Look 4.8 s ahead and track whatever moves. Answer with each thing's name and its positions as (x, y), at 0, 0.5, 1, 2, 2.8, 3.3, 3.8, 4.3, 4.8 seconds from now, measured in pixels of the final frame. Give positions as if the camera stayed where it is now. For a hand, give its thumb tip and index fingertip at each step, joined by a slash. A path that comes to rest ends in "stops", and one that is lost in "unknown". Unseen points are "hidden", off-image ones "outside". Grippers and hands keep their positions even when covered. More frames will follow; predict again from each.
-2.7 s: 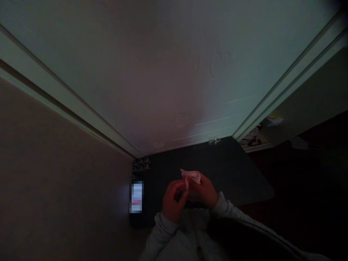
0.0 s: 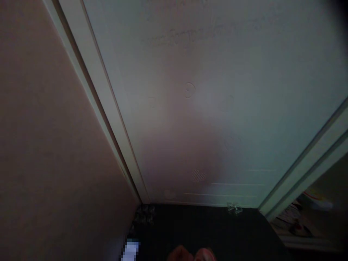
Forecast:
pink and white cloth: hidden hidden outside hidden (202, 255) (199, 256) (199, 256) outside outside
small clear stemmed glass: hidden hidden (185, 251) (177, 254) outside (183, 256) (187, 258) outside outside

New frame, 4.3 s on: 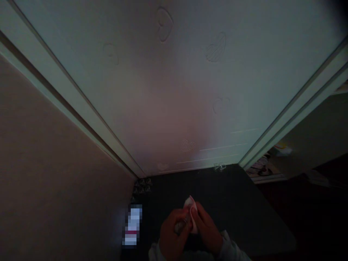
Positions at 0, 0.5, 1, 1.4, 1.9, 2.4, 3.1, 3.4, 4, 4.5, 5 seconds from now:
pink and white cloth: (192, 213) (194, 214) (192, 218) (196, 221) (197, 230) (197, 232) (194, 233) (191, 229) stops
small clear stemmed glass: (182, 224) (186, 224) (185, 222) (186, 216) (184, 214) (183, 214) (182, 210) (181, 213) (180, 215) (179, 214) (187, 213)
left hand: (189, 222)/(189, 217) (189, 224)/(194, 222) (189, 224)/(188, 219) (190, 222)/(185, 211) (189, 219)/(183, 209) (187, 219)/(182, 207) (184, 214)/(180, 200) (177, 209)/(180, 205) (176, 210)/(177, 204) (182, 216)/(179, 207) (187, 224)/(181, 203)
right hand: (191, 207)/(185, 211) (191, 205)/(189, 212) (191, 205)/(182, 210) (197, 203)/(190, 212) (195, 203)/(191, 210) (195, 209)/(193, 213) (192, 213)/(187, 213) (187, 217)/(185, 223) (192, 209)/(183, 211) (184, 222)/(182, 230) (185, 222)/(182, 220)

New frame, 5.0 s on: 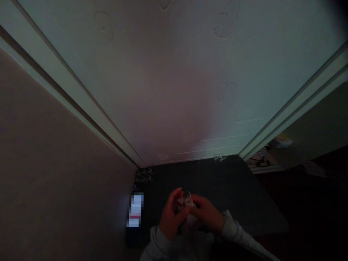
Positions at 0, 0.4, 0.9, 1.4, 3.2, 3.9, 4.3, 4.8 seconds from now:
pink and white cloth: (191, 216) (193, 206) (187, 214) (185, 218) (186, 202) (182, 206) (185, 210) (184, 214)
small clear stemmed glass: (186, 199) (194, 190) (191, 193) (188, 200) (198, 184) (184, 192) (181, 197) (178, 199)
left hand: (187, 209)/(181, 191) (196, 216)/(191, 199) (183, 203)/(184, 207) (184, 203)/(181, 204) (186, 207)/(184, 206) (181, 205)/(180, 196) (181, 203)/(179, 193) (181, 201)/(178, 197)
right hand: (185, 207)/(182, 206) (190, 197)/(188, 201) (188, 201)/(187, 206) (185, 211)/(183, 204) (194, 192)/(196, 191) (188, 201)/(188, 200) (187, 202)/(188, 201) (190, 200)/(186, 205)

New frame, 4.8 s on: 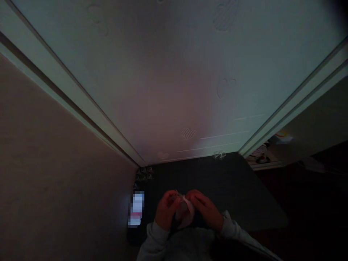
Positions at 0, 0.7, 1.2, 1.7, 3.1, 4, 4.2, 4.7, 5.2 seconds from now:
pink and white cloth: (185, 212) (190, 206) (191, 196) (188, 207) (192, 210) (190, 198) (189, 198) (194, 198) (188, 205)
small clear stemmed glass: (179, 197) (181, 199) (176, 199) (177, 200) (186, 210) (191, 208) (192, 208) (192, 206) (182, 201)
left hand: (182, 199)/(178, 195) (185, 202)/(180, 196) (183, 198)/(178, 198) (184, 199)/(178, 198) (193, 215)/(193, 206) (193, 213)/(195, 204) (193, 213)/(194, 204) (191, 210)/(193, 202) (182, 204)/(181, 195)
right hand: (190, 197)/(186, 203) (188, 196)/(182, 200) (196, 188)/(187, 184) (188, 195)/(186, 194) (190, 195)/(185, 190) (189, 193)/(187, 204) (190, 191)/(184, 198) (189, 190)/(187, 194) (189, 187)/(183, 189)

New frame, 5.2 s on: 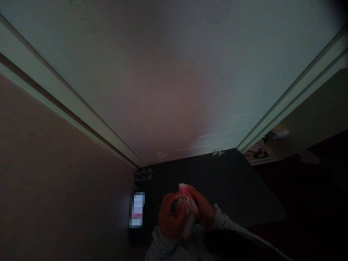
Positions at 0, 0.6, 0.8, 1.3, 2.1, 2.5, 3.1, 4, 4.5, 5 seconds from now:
pink and white cloth: (188, 205) (189, 202) (189, 203) (189, 203) (189, 205) (189, 202) (194, 207) (192, 210) stops
small clear stemmed glass: (181, 202) (183, 204) (184, 204) (185, 206) (187, 208) (189, 206) (188, 208) (188, 207) stops
left hand: (181, 204)/(181, 196) (184, 206)/(182, 197) (185, 207)/(185, 199) (186, 207)/(187, 202) (190, 211)/(191, 206) (191, 210)/(191, 203) (190, 210)/(190, 202) (190, 208)/(191, 203) (191, 209)/(192, 201) (191, 208)/(190, 198)
right hand: (188, 187)/(182, 189) (186, 192)/(179, 192) (186, 193)/(180, 193) (187, 193)/(189, 201) (187, 192)/(188, 202) (188, 192)/(191, 201) (190, 191)/(195, 200) (187, 193)/(186, 198) (187, 192)/(190, 199) (188, 192)/(190, 199)

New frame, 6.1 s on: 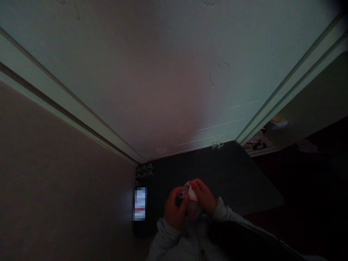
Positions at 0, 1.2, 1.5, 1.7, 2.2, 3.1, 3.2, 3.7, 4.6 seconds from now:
pink and white cloth: (192, 198) (189, 194) (189, 194) (189, 194) (188, 201) (190, 199) (190, 199) (195, 195) (185, 192)
right hand: (190, 181)/(190, 188) (183, 194)/(181, 192) (184, 194)/(183, 194) (185, 193)/(183, 193) (186, 191)/(181, 194) (188, 185)/(185, 191) (188, 185)/(185, 191) (200, 177)/(192, 181) (187, 193)/(182, 181)

